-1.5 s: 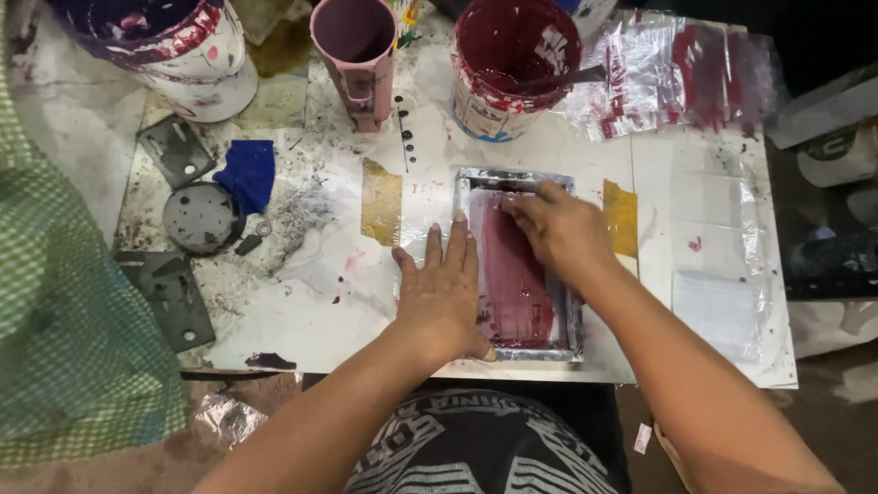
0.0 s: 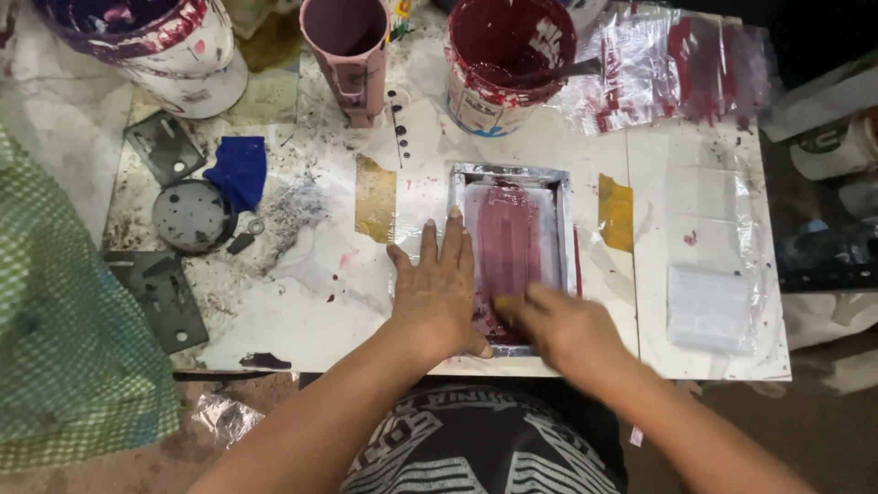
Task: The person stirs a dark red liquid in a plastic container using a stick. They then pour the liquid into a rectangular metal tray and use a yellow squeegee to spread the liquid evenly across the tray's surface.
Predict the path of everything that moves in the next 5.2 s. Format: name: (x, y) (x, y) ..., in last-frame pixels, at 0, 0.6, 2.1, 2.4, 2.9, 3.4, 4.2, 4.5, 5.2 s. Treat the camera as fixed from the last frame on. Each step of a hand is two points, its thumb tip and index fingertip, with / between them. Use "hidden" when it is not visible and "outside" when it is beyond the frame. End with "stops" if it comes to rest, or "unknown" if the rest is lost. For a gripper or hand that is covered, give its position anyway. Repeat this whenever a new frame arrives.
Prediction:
yellow squeegee: (508, 303) (515, 312) (509, 202) (503, 257) (516, 320) (522, 208) (512, 198) stops
right hand: (526, 319)/(511, 315) (524, 317)/(524, 312) (520, 209)/(518, 205) (513, 265)/(508, 263) (527, 322)/(522, 310) (530, 215)/(531, 211) (520, 205)/(519, 199) stops

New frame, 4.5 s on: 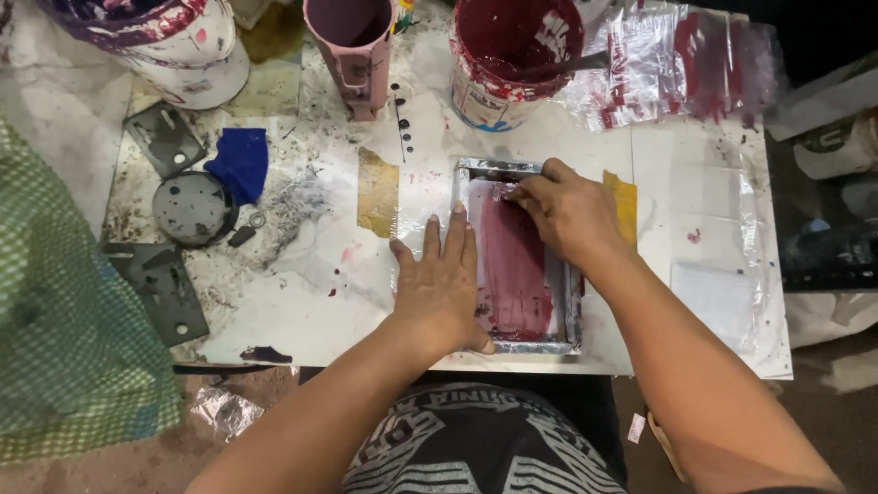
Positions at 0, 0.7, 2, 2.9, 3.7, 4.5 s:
yellow squeegee: (514, 193) (514, 196) (517, 326) (526, 340) (526, 340) (507, 337)
rectangular metal screen frame (tray): (517, 257) (517, 257) (517, 257) (517, 257) (515, 263) (495, 252)
left hand: (484, 351)/(468, 233) (484, 351)/(468, 233) (491, 351)/(471, 226) (472, 261)/(447, 231) (464, 254)/(448, 265) (436, 246)/(421, 257)
right hand: (521, 196)/(520, 192) (521, 199)/(519, 193) (526, 347)/(516, 337) (652, 292)/(650, 270) (646, 293)/(635, 274) (650, 293)/(637, 275)

